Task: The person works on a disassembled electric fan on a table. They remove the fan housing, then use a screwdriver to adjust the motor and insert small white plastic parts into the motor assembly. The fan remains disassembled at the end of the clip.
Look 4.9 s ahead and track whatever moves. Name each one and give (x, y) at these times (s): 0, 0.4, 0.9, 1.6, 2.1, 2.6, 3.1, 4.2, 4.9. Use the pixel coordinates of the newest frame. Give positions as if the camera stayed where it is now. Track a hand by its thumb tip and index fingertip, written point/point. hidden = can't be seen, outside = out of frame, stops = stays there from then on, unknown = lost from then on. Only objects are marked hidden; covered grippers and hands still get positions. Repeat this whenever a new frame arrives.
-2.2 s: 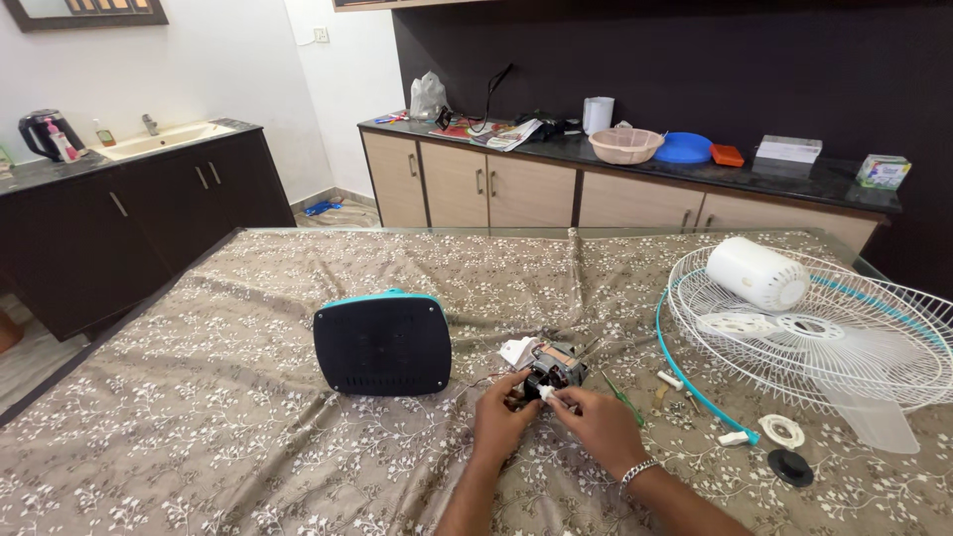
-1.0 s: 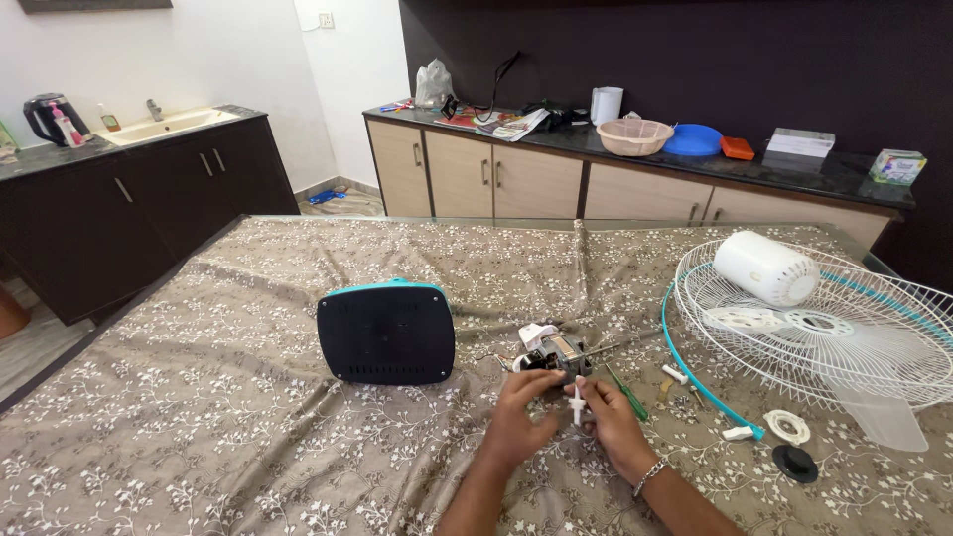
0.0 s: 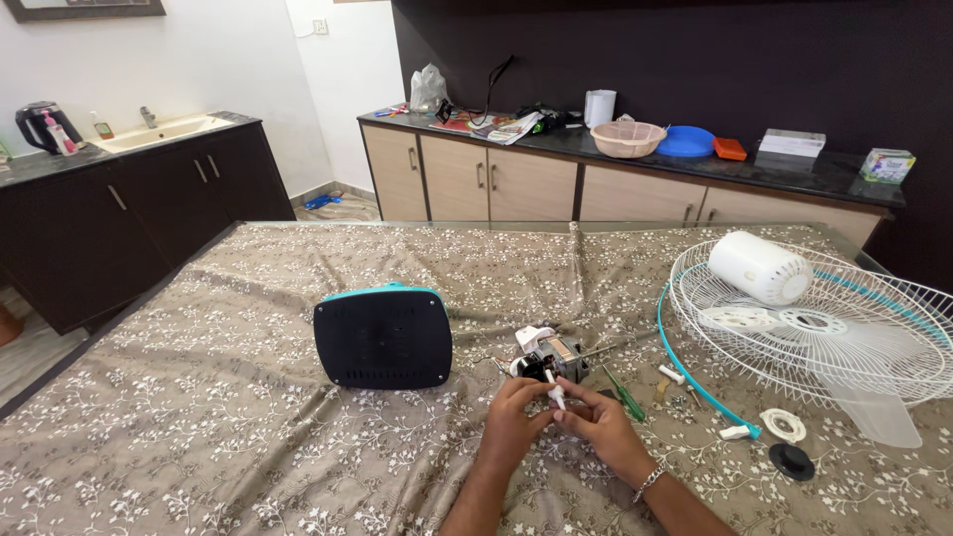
left hand: (558, 413)/(553, 387) (541, 405)/(513, 354) (532, 405)/(528, 369) (537, 404)/(533, 371) (541, 409)/(538, 376) (544, 411)/(538, 374) (560, 403)/(532, 372) (555, 379)/(530, 368) (565, 381)/(535, 368)
right hand: (561, 417)/(559, 380) (564, 409)/(563, 379) (570, 403)/(563, 386) (568, 401)/(563, 387) (561, 407)/(559, 389) (561, 402)/(553, 390) (587, 384)/(593, 381) (606, 414)/(595, 394) (600, 419)/(606, 391)

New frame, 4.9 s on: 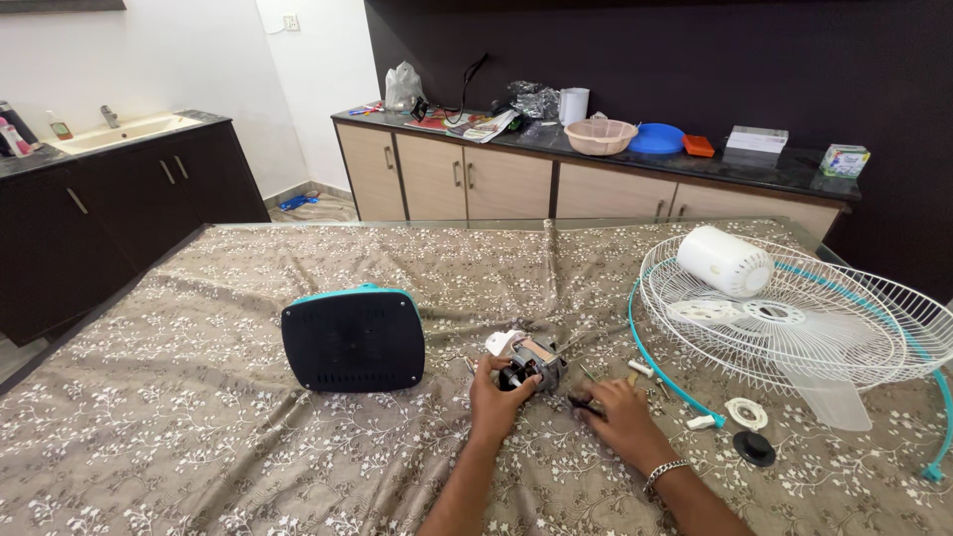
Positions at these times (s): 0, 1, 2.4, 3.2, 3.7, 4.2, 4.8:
metal fan motor: (533, 362) (561, 368) stops
small black gearbox cover: (582, 404) (573, 385) (540, 383) (529, 385) stops
left hand: (537, 379)/(508, 367) (553, 394)/(526, 363) (535, 398)/(535, 378) (537, 393)/(531, 370) (541, 391)/(533, 372) stops
right hand: (573, 414)/(579, 386) (583, 397)/(586, 393) (561, 418)/(562, 396) (568, 415)/(573, 402) (627, 372)/(628, 367) (670, 384)/(655, 375) (664, 391)/(656, 386)

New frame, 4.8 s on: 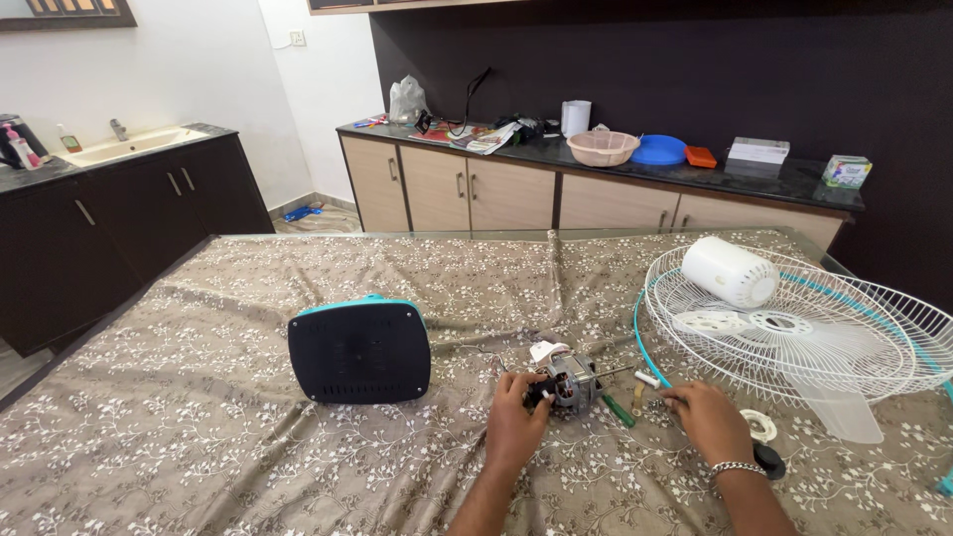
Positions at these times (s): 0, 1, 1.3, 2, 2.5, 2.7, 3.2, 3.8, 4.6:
right hand: (670, 402)/(662, 397) (672, 402)/(655, 396) (658, 407)/(655, 398) (653, 380)/(657, 375) (594, 410)/(594, 403) (599, 388)/(597, 390) (640, 379)/(638, 374) (651, 397)/(654, 394) (660, 393)/(663, 391)

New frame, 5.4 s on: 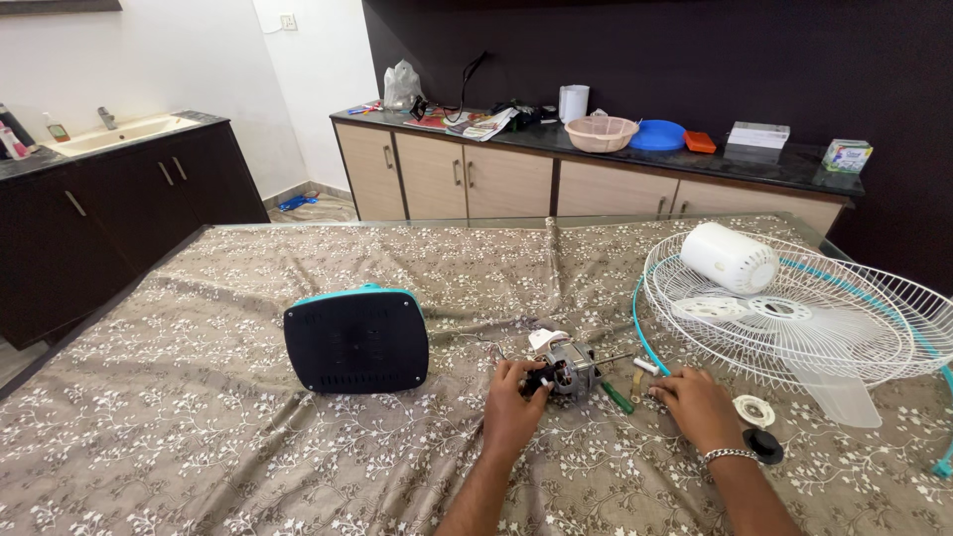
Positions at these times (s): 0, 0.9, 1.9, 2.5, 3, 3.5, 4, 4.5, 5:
green-handled screwdriver: (618, 396) (618, 396) hidden hidden hidden (616, 394) (638, 367) (591, 400) (584, 404)
right hand: (653, 393)/(657, 387) (646, 395)/(649, 389) (571, 389)/(569, 383) (557, 376)/(557, 373) (571, 365)/(582, 376) (609, 381)/(625, 372) (629, 372)/(634, 375) (575, 402)/(586, 396) (569, 406)/(582, 401)

